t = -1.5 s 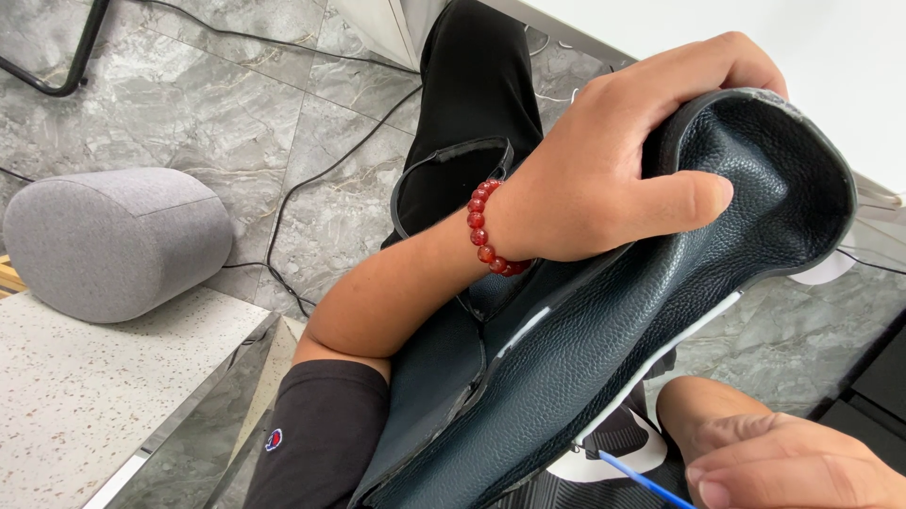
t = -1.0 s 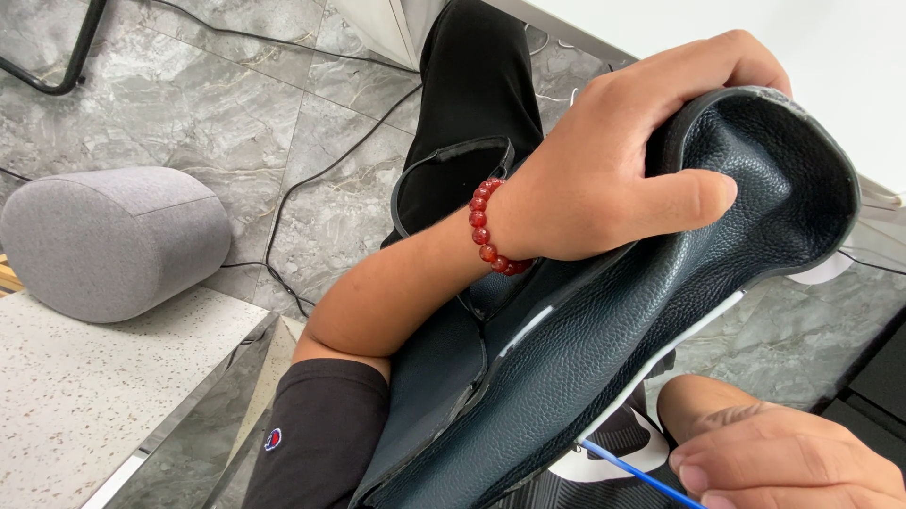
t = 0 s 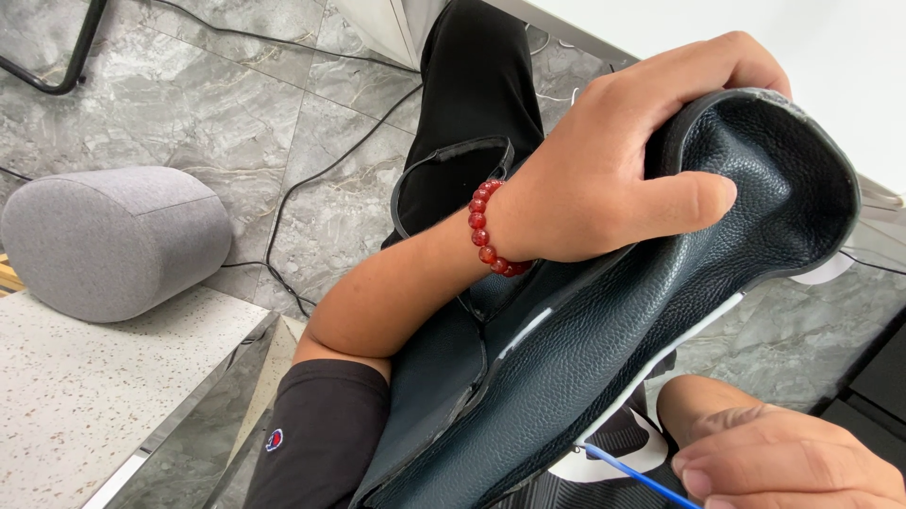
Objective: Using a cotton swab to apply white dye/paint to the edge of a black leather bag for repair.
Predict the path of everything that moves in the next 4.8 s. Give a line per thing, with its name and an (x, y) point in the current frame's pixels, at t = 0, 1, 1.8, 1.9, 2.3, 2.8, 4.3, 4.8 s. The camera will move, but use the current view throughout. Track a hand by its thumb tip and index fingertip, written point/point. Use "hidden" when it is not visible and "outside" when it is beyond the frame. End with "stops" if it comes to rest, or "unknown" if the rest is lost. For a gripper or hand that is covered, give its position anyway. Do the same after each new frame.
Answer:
black leather bag: (604, 318) (606, 318) (602, 317) (601, 317) (602, 320) (612, 317) (630, 316) (620, 316)
blue cotton swab: (641, 478) (647, 474) (658, 465) (650, 469) (669, 462) (659, 465) (657, 462) (653, 461)
left hand: (712, 200)/(747, 118) (717, 199)/(752, 118) (713, 197)/(749, 114) (711, 198)/(750, 113) (716, 207)/(748, 127) (730, 204)/(749, 137) (735, 205)/(762, 138) (716, 207)/(752, 142)
right hand: (749, 456)/(746, 464) (749, 492)/(745, 489) (733, 459)/(736, 460) (732, 480)/(737, 479) (713, 453)/(722, 457) (678, 440)/(708, 461) (699, 480)/(702, 466) (700, 469)/(698, 459)

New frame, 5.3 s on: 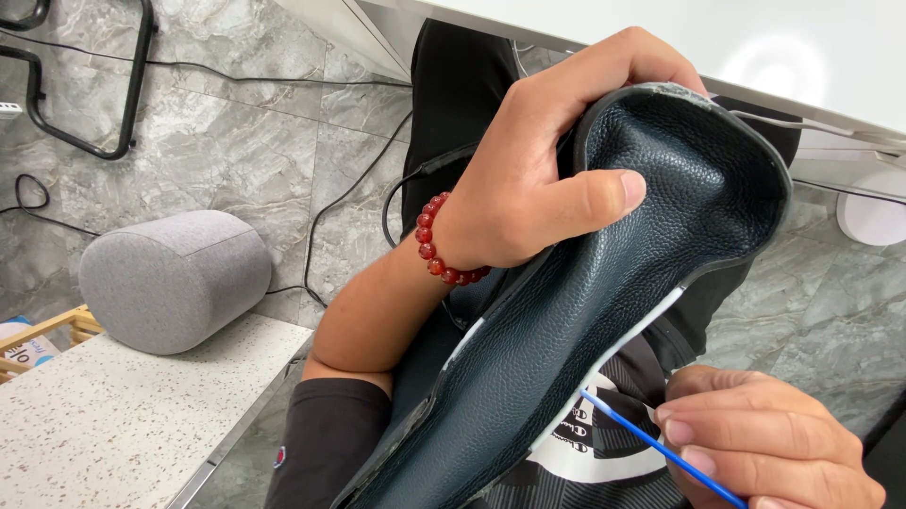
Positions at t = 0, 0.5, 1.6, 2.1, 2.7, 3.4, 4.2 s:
blue cotton swab: (662, 450) (667, 440) (668, 447) (662, 454) (680, 442) (688, 429) (685, 425)
right hand: (700, 474)/(743, 459) (657, 442)/(741, 450) (670, 448)/(744, 450) (703, 456)/(712, 441) (664, 437)/(772, 452) (677, 425)/(733, 421) (658, 421)/(729, 421)

